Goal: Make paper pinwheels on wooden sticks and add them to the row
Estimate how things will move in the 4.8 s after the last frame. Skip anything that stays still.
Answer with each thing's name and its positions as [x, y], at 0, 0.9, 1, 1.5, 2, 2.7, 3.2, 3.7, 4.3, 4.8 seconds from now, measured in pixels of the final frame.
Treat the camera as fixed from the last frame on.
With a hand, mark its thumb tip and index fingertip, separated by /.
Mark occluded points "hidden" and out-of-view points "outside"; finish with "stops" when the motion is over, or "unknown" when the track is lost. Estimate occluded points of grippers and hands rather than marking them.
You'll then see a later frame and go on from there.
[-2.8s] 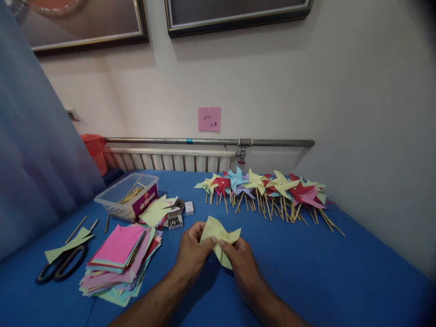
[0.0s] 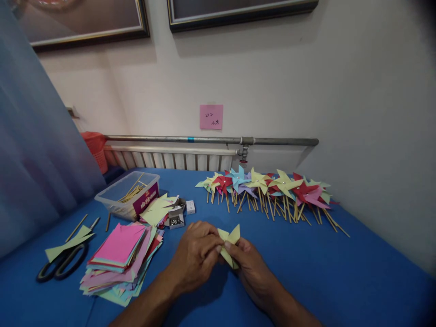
pale yellow paper pinwheel: [226, 244] [224, 244] [223, 244] [222, 244] [222, 245] [221, 246] [221, 247] [221, 248] stops
left hand: [218, 244]/[227, 248] [214, 233]/[214, 233] [218, 237]/[217, 236] [220, 238]/[217, 239] [221, 245]/[218, 240] [223, 247]/[218, 240] [224, 247]/[218, 238] [224, 245]/[218, 238] [222, 249]/[218, 242] [221, 248]/[218, 241]
right hand: [223, 239]/[222, 245] [221, 240]/[219, 240] [221, 241]/[218, 240] [221, 242]/[217, 238] [220, 243]/[215, 237] [219, 240]/[215, 236] [220, 245]/[216, 242] [222, 246]/[217, 242] [219, 248]/[214, 246] [218, 248]/[213, 245]

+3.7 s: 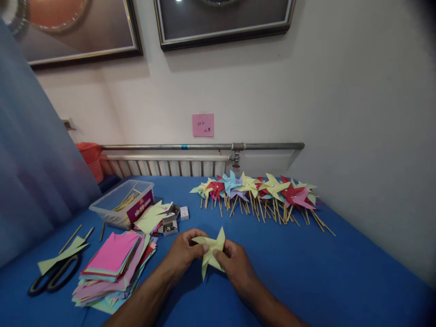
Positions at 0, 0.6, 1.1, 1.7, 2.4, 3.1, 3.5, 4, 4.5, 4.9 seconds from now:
left hand: [213, 247]/[208, 241] [212, 251]/[209, 245] [210, 251]/[209, 244] [213, 251]/[210, 245] [212, 251]/[209, 245] [170, 217]/[172, 220] [168, 224]/[170, 228] [170, 226]/[170, 229] [168, 227]/[168, 232] [169, 225]/[170, 228]

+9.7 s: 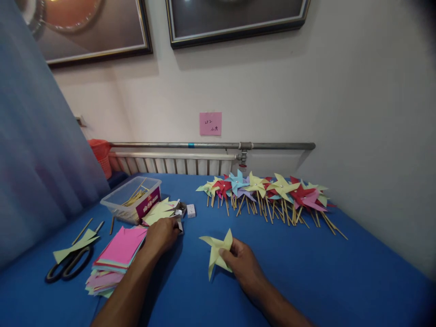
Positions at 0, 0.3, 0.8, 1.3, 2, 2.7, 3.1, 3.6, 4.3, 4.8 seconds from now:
left hand: [176, 229]/[176, 231] [172, 229]/[174, 232] [173, 226]/[176, 229] [171, 228]/[174, 231] [171, 230]/[173, 232] [171, 226]/[174, 230] [179, 225]/[178, 228] [174, 230]/[176, 232] [173, 224]/[173, 230] [175, 218]/[176, 222]

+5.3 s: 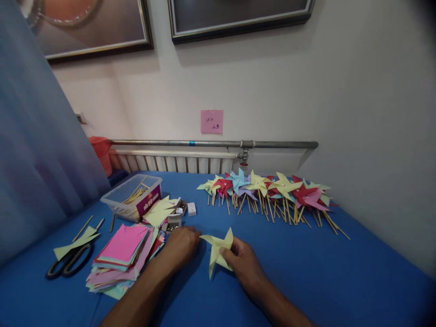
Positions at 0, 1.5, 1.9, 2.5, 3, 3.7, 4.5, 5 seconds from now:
pale yellow paper pinwheel: [219, 250] [219, 249] [221, 246] [225, 240] [226, 239] [223, 242] stops
small metal thumbtack: hidden hidden hidden hidden [209, 238] [219, 242] stops
left hand: [196, 238]/[197, 243] [198, 235]/[197, 240] [194, 234]/[196, 237] [212, 236]/[215, 241] [207, 231]/[209, 235] [219, 243]/[219, 248] stops
right hand: [219, 247]/[213, 240] [218, 246]/[213, 240] [219, 242]/[215, 238] [225, 237]/[221, 233] [226, 235]/[223, 229] [220, 238]/[217, 236] stops

